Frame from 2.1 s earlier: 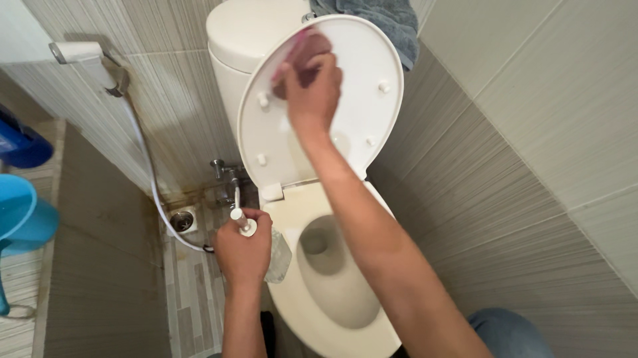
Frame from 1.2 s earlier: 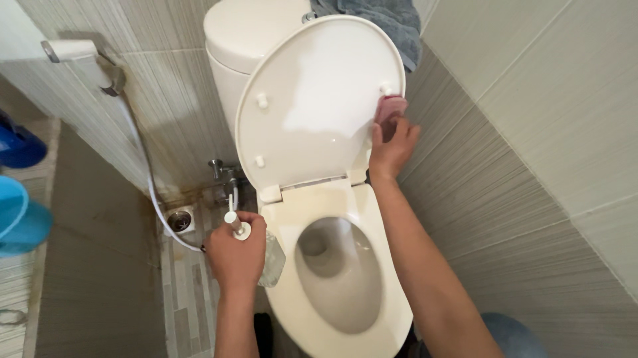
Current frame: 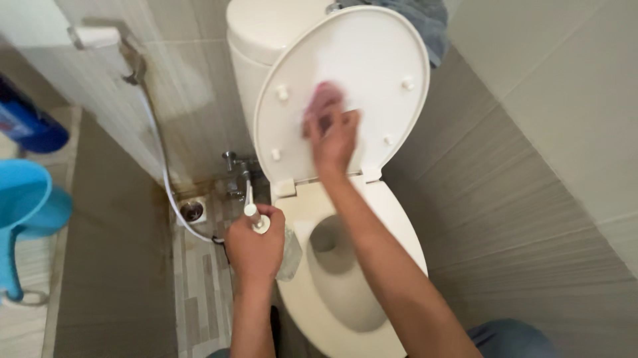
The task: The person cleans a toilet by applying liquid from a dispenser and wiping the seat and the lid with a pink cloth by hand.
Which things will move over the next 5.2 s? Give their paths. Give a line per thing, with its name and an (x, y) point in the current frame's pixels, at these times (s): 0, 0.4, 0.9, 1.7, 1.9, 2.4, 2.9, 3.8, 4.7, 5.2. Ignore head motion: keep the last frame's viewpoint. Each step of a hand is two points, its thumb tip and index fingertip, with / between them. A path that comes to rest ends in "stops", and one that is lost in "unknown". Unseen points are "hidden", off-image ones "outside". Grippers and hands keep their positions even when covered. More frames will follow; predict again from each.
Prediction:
pink scrubbing pad: (322, 105) (299, 61) (326, 94) (307, 120) (378, 108) (370, 120) (284, 189) (364, 176) (296, 167) (297, 180)
left hand: (275, 212)/(272, 211) (272, 210)/(268, 212) (269, 212)/(267, 213) (268, 214)/(270, 215) (267, 214)/(266, 215) (263, 209)/(260, 219) (266, 212)/(265, 214) (272, 213)/(269, 214) (269, 211)/(271, 212) (268, 210)/(266, 210)
right hand: (309, 112)/(327, 99) (282, 63)/(306, 67) (311, 98)/(331, 94) (296, 132)/(306, 121) (362, 124)/(377, 117) (359, 132)/(372, 126) (290, 200)/(282, 184) (359, 180)/(366, 181) (297, 163)/(297, 164) (297, 175)/(311, 169)

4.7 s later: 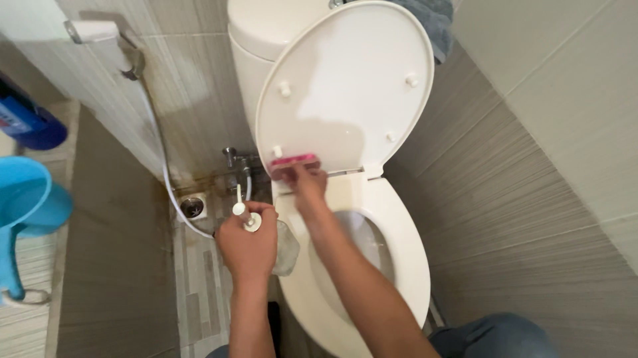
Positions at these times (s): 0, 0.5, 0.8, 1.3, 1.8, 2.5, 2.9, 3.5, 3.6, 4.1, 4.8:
pink scrubbing pad: (295, 165) (296, 178) (284, 190) (344, 177) (371, 172) (354, 174) (411, 110) (307, 111) (274, 125) (334, 54) (286, 134)
right hand: (296, 161)/(296, 161) (295, 173)/(310, 167) (295, 200)/(281, 184) (350, 190)/(341, 174) (369, 188)/(366, 171) (355, 173)/(372, 166) (393, 120)/(427, 105) (297, 123)/(316, 108) (266, 145)/(281, 128) (322, 55)/(345, 55) (281, 149)/(296, 136)

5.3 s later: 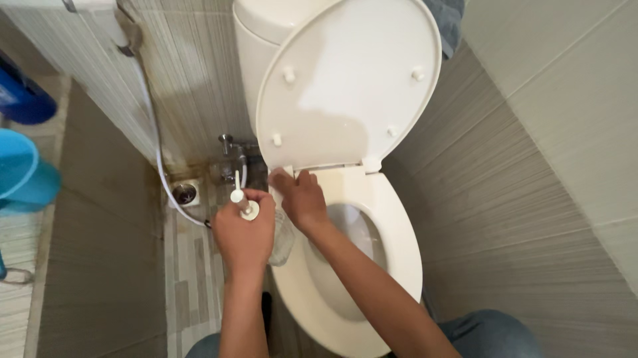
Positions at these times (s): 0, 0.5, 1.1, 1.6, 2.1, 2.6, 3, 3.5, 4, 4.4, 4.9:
pink scrubbing pad: (280, 181) (332, 168) (373, 169) (367, 175) (294, 171) (317, 153) (286, 122) (338, 110) (408, 108) (397, 106) (408, 36)
clear pump dispenser bottle: (271, 232) (274, 234) (288, 230) (292, 230) (278, 232) (270, 231) (266, 232) (267, 236) (273, 234) (274, 234) (277, 231)
left hand: (265, 197)/(262, 197) (269, 198)/(265, 197) (285, 196)/(279, 198) (288, 195)/(283, 199) (272, 197)/(270, 197) (265, 196)/(262, 198) (259, 199)/(257, 200) (262, 200)/(261, 202) (268, 198)/(264, 202) (271, 199)/(269, 199) (274, 198)/(270, 197)
right hand: (291, 194)/(279, 177) (327, 170)/(334, 171) (370, 181)/(371, 167) (358, 185)/(370, 168) (291, 188)/(294, 163) (311, 164)/(331, 143) (276, 137)/(301, 106) (327, 122)/(355, 98) (392, 117)/(434, 101) (384, 121)/(417, 94) (388, 61)/(419, 23)

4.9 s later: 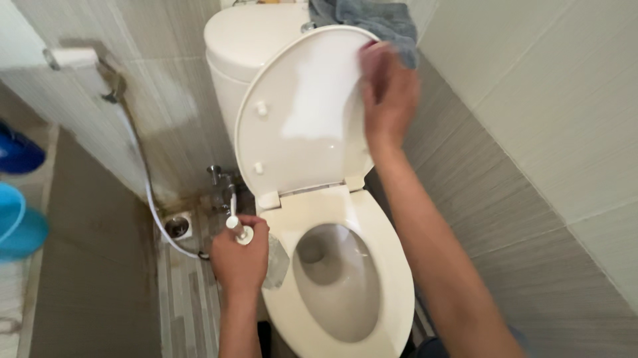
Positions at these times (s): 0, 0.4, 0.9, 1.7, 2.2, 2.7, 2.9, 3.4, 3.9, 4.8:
pink scrubbing pad: (374, 63) (293, 73) (344, 132) (351, 181) (373, 208) (392, 280) (375, 327) (404, 304) (405, 272) (390, 234)
clear pump dispenser bottle: (265, 256) (266, 254) (265, 259) (263, 259) (265, 263) (267, 273) (266, 277) (251, 297) (272, 327) (360, 281)
left hand: (260, 223)/(257, 223) (262, 220)/(258, 221) (259, 225)/(257, 225) (258, 225)/(255, 224) (258, 224)/(250, 232) (266, 234)/(257, 235) (268, 240)/(261, 240) (251, 259)/(246, 259) (271, 294)/(273, 293) (369, 253)/(368, 253)
right hand: (359, 86)/(381, 51) (301, 92)/(314, 58) (332, 142)/(356, 131) (348, 175)/(359, 186) (367, 203)/(381, 214) (392, 279)/(400, 288) (370, 326)/(384, 340) (407, 318)/(411, 293) (406, 277)/(410, 247) (385, 217)/(379, 216)

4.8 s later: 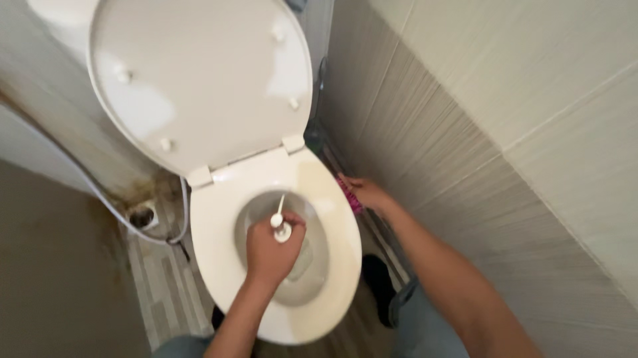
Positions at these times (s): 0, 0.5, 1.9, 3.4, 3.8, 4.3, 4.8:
pink scrubbing pad: (350, 195) (335, 176) (379, 261) (331, 334) (342, 342) (255, 357) (224, 321)
clear pump dispenser bottle: (294, 253) (292, 255) (247, 308) (191, 330) (185, 328) (164, 324) (137, 318)
left hand: (300, 223)/(301, 223) (299, 228)/(300, 226) (243, 277)/(247, 275) (182, 301)/(189, 298) (171, 302)/(180, 297) (142, 295)/(152, 292) (104, 294)/(112, 290)
right hand: (341, 178)/(338, 178) (335, 170)/(327, 160) (384, 259)/(382, 239) (330, 338)/(344, 319) (338, 350)/(356, 323) outside/(253, 350) (244, 351)/(243, 333)

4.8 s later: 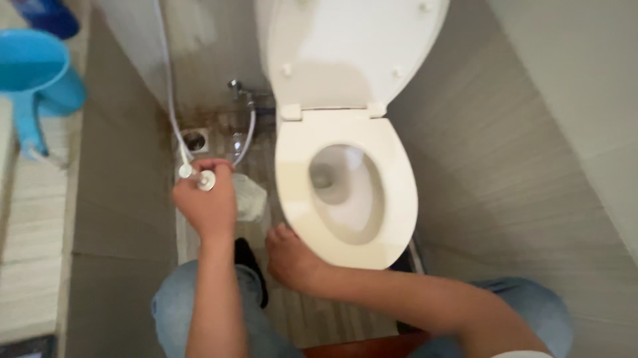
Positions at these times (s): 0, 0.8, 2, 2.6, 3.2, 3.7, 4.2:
pink scrubbing pad: (273, 239) (269, 161) (282, 127) (315, 118) (329, 122) (371, 135) (382, 170)
clear pump dispenser bottle: (237, 195) (222, 186) (241, 179) (272, 186) (276, 186) (282, 189) (294, 183)
left hand: (220, 163)/(225, 164) (200, 162)/(206, 160) (223, 150)/(227, 150) (265, 157)/(266, 157) (274, 162)/(275, 162) (276, 161)/(280, 161) (295, 156)/(294, 158)
right hand: (286, 268)/(286, 255) (272, 190)/(274, 185) (291, 143)/(279, 129) (315, 131)/(309, 115) (330, 125)/(339, 132) (372, 147)/(368, 134) (387, 186)/(383, 161)

